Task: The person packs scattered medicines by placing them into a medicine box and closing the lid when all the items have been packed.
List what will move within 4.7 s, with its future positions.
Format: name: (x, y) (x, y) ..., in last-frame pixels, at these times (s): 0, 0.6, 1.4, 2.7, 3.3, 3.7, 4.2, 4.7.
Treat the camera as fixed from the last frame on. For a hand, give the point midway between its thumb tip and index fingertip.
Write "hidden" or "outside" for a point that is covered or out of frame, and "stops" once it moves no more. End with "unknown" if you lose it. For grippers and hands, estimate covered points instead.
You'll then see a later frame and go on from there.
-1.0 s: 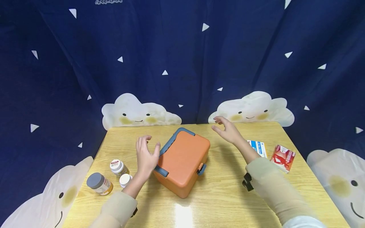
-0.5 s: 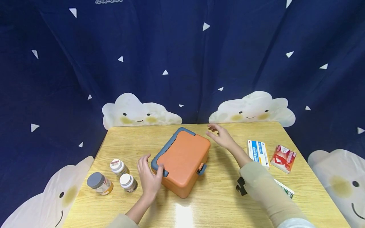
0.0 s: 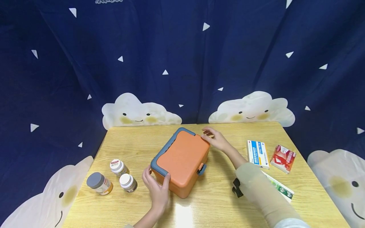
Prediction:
orange medicine box with hinged lid: (181, 162) (181, 162) (182, 161) (188, 157) (190, 156) (192, 156) (194, 156) (196, 156)
left hand: (161, 170) (164, 171) (165, 169) (166, 157) (167, 153) (168, 151) (170, 148) (172, 147)
right hand: (204, 133) (200, 136) (201, 137) (210, 141) (214, 142) (216, 144) (219, 146) (222, 148)

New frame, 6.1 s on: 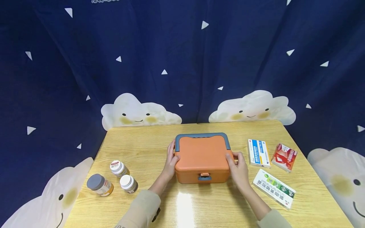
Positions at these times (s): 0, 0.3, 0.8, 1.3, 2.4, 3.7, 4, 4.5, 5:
left hand: (178, 147) (179, 148) (179, 147) (178, 154) (183, 159) (183, 147) (182, 142) (182, 136) (181, 133)
right hand: (230, 154) (231, 155) (232, 154) (231, 157) (229, 159) (230, 145) (230, 140) (234, 134) (234, 129)

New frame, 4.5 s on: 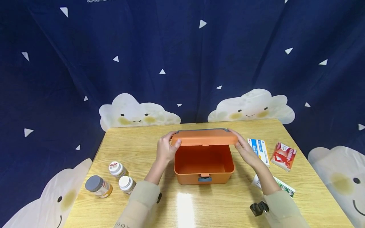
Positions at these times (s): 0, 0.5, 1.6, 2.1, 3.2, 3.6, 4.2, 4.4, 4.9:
left hand: (181, 136) (180, 133) (178, 124) (179, 123) (179, 125) (180, 126) (179, 130) stops
right hand: (233, 134) (233, 129) (230, 121) (227, 121) (223, 125) (224, 125) (224, 129) stops

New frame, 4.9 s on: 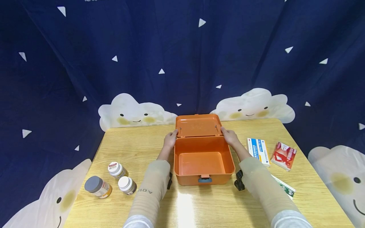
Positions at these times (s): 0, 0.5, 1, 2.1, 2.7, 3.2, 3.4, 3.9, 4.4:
left hand: (178, 132) (179, 136) (178, 147) (177, 154) stops
right hand: (224, 129) (225, 128) (225, 128) (228, 125) (246, 133) (254, 142) (255, 144) (257, 149) (258, 149)

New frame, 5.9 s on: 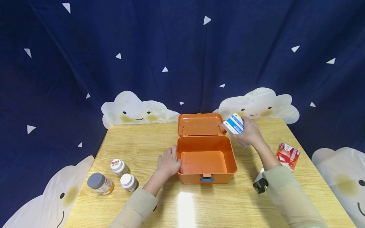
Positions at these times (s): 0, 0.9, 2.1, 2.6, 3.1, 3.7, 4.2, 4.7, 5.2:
blue and white medicine carton: (238, 129) (215, 134) (204, 150) (208, 154) (210, 158) stops
right hand: (239, 126) (215, 133) (201, 151) (206, 154) (207, 158) (207, 160) (207, 160) (207, 160) (204, 158)

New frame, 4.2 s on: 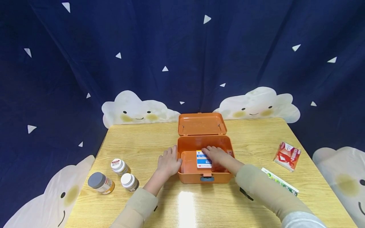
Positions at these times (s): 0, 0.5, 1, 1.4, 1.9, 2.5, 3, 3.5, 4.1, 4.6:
right hand: (207, 160) (207, 160) (204, 158) (204, 152) (212, 144) (233, 142) (250, 152) (260, 167) (267, 182) (268, 183)

